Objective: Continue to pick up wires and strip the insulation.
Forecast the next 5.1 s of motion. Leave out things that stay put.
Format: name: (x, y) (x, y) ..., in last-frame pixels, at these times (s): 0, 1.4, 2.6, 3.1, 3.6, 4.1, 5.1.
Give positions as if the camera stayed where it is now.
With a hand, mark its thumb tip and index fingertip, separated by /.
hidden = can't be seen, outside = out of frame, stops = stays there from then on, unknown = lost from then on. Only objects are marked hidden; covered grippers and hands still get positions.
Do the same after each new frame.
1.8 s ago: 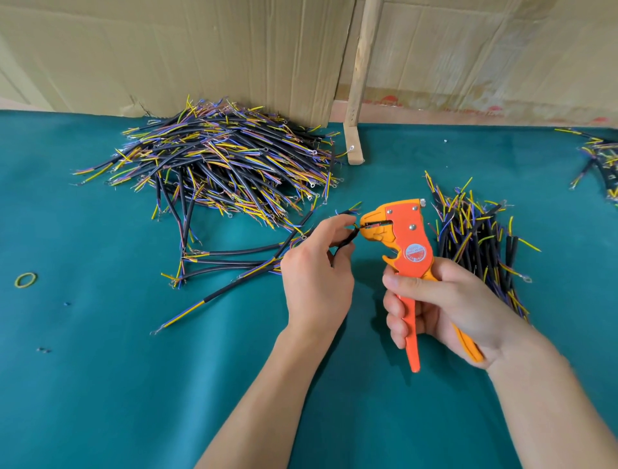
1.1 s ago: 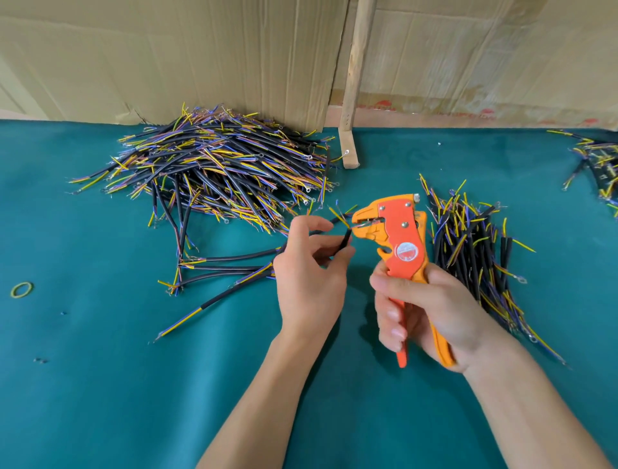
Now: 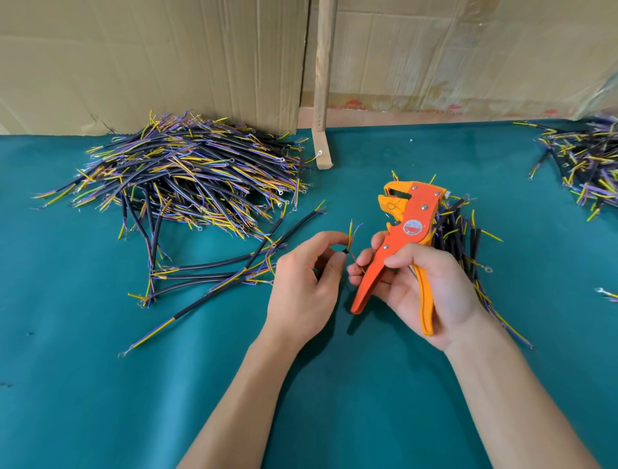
orange wire stripper: (411, 230) (370, 254) (387, 260) (393, 261) (394, 259) (375, 261) (372, 257)
black sleeved cable with yellow and purple wires: (342, 253) (296, 268) (321, 256) (323, 256) (323, 254) (315, 248) (308, 242)
left hand: (338, 255)/(349, 245) (311, 246)/(320, 236) (324, 257)/(318, 258) (325, 258)/(323, 258) (324, 256)/(320, 257) (316, 248)/(314, 250) (310, 245)/(307, 245)
right hand: (385, 264)/(369, 249) (361, 292)/(333, 278) (384, 286)/(350, 273) (383, 257)/(364, 285) (381, 259)/(363, 280) (362, 295)/(346, 301) (353, 296)/(342, 290)

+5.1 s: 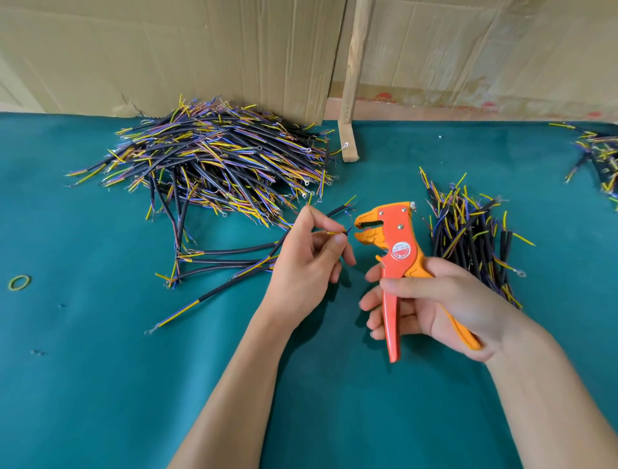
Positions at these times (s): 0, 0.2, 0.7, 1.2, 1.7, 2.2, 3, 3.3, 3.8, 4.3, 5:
orange wire stripper: (401, 252) (414, 251) (406, 255) (409, 254) (417, 241) (459, 219) (449, 225) (459, 226) (452, 225) (421, 231) (449, 220)
black sleeved cable with yellow and purple wires: (335, 234) (342, 240) (345, 243) (344, 244) (340, 238) (336, 294) hidden hidden hidden hidden hidden
black sleeved cable with yellow and purple wires: hidden hidden hidden hidden hidden hidden hidden hidden hidden (358, 267) (374, 261)
left hand: (336, 237)/(333, 237) (342, 242)/(343, 241) (345, 247)/(347, 247) (345, 248)/(347, 248) (340, 240)/(339, 240) (352, 246)/(348, 235) (307, 159)/(302, 153) (292, 148)/(302, 144) (322, 88)/(323, 89) (372, 332)/(378, 327) (363, 322)/(387, 308)
right hand: (380, 291)/(367, 285) (394, 292)/(379, 285) (380, 289)/(379, 291) (375, 280)/(397, 291) (378, 270)/(388, 274) (430, 249)/(407, 230) (410, 251)/(401, 225) (418, 246)/(414, 226) (411, 250)/(405, 230) (407, 276)/(379, 246) (424, 251)/(401, 228)

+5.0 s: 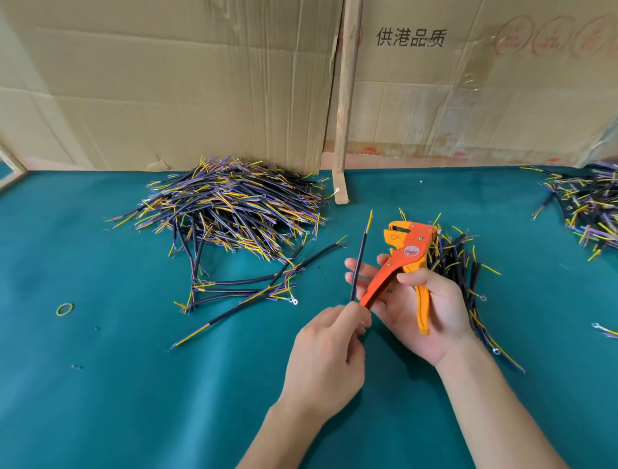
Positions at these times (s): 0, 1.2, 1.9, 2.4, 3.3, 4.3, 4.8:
orange wire stripper: (410, 253) (420, 256) (376, 269) (376, 266) (380, 265) (374, 274) (376, 272)
black sleeved cable with yellow and purple wires: (354, 288) (366, 264) (343, 303) (341, 297) (339, 295) (317, 323) (318, 326)
left hand: (347, 341)/(365, 328) (333, 316)/(343, 310) (351, 253)/(355, 246) (339, 251)/(338, 254) (355, 263)/(351, 257) (326, 259)/(327, 263) (321, 259)/(323, 261)
right hand: (392, 279)/(375, 260) (401, 270)/(390, 254) (376, 310)/(341, 290) (368, 303)/(333, 277) (363, 300)/(343, 277) (364, 313)/(341, 297) (362, 306)/(341, 296)

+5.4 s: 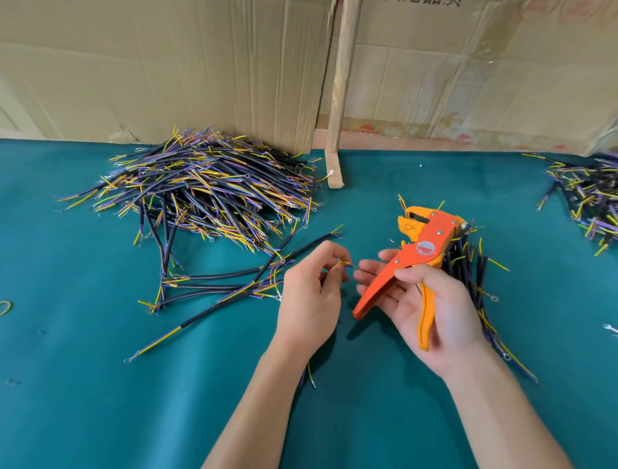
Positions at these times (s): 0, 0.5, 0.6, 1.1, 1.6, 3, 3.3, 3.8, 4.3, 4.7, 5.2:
orange wire stripper: (425, 250) (417, 251) (415, 252) (421, 252) (445, 253) (387, 264) (396, 260) (405, 258) (377, 273) (382, 279) (387, 283)
black sleeved cable with yellow and purple wires: (323, 305) (327, 279) (327, 280) (332, 290) (338, 290) (324, 283) (325, 281) (320, 270) (311, 269) (284, 288) (304, 274)
left hand: (335, 268)/(349, 266) (333, 269)/(346, 266) (336, 271)/(349, 266) (342, 275)/(357, 273) (361, 287)/(368, 277) (335, 272)/(343, 261) (337, 271)/(343, 268) (330, 267)/(334, 265) (322, 262)/(326, 261) (324, 257)/(330, 256) (321, 264)/(328, 263)
right hand: (391, 277)/(376, 255) (384, 280)/(373, 257) (382, 280)/(371, 258) (385, 276)/(372, 260) (406, 269)/(393, 258) (356, 294)/(350, 276) (367, 287)/(356, 276) (381, 291)/(362, 270) (362, 295)/(352, 280) (369, 301)/(354, 286) (377, 307)/(361, 288)

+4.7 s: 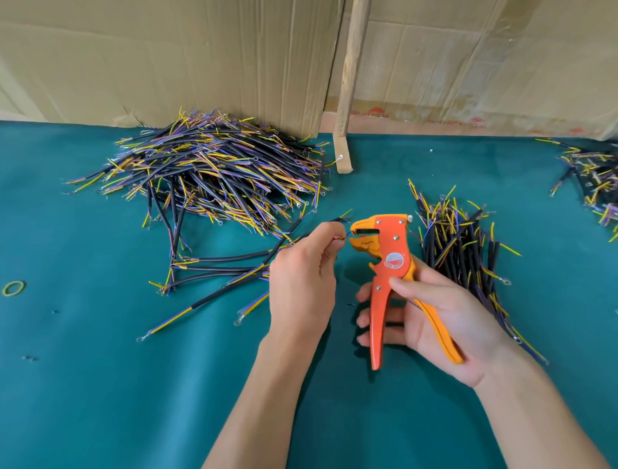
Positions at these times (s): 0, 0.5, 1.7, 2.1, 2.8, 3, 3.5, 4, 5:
orange wire stripper: (394, 262) (400, 266) (411, 266) (416, 261) (412, 270) (413, 273) stops
black sleeved cable with yellow and purple wires: (295, 271) (315, 257) (316, 261) (310, 255) (321, 258) (324, 260) (323, 260) (312, 259) (311, 259)
left hand: (335, 240)/(341, 239) (331, 247)/(338, 245) (339, 250)/(345, 245) (327, 241)/(333, 238) (340, 242)/(348, 238) (344, 246)/(351, 243) stops
right hand: (381, 284)/(365, 268) (390, 289)/(373, 270) (395, 294)/(373, 284) (373, 291)/(388, 286) (389, 317)/(365, 301) (389, 319)/(369, 306) (393, 320)/(381, 308) (401, 321)/(377, 309) (398, 311)/(392, 309)

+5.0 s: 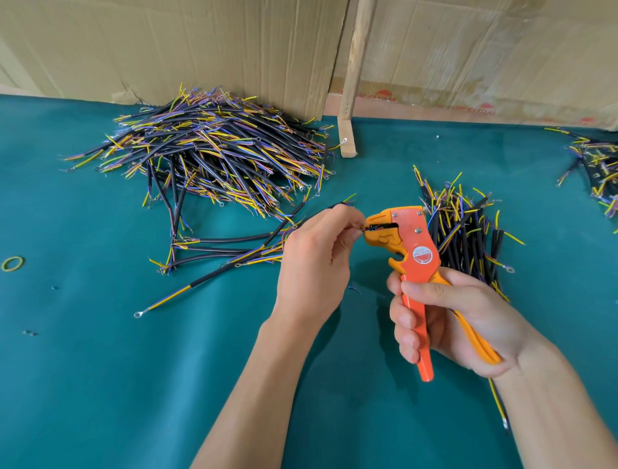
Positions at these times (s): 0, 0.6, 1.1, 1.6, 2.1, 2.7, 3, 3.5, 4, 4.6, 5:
black sleeved cable with yellow and purple wires: (314, 242) (315, 241) (314, 240) (314, 241) (333, 249) (323, 248) (326, 249) stops
right hand: (401, 293)/(395, 292) (401, 297)/(392, 293) (399, 295)/(389, 292) (393, 291)/(397, 297) (389, 280)/(404, 292) (391, 291)/(383, 286) (392, 295)/(381, 287) (393, 304)/(375, 293) (389, 303)/(372, 294) (388, 293)/(388, 296) (386, 291)/(388, 295)

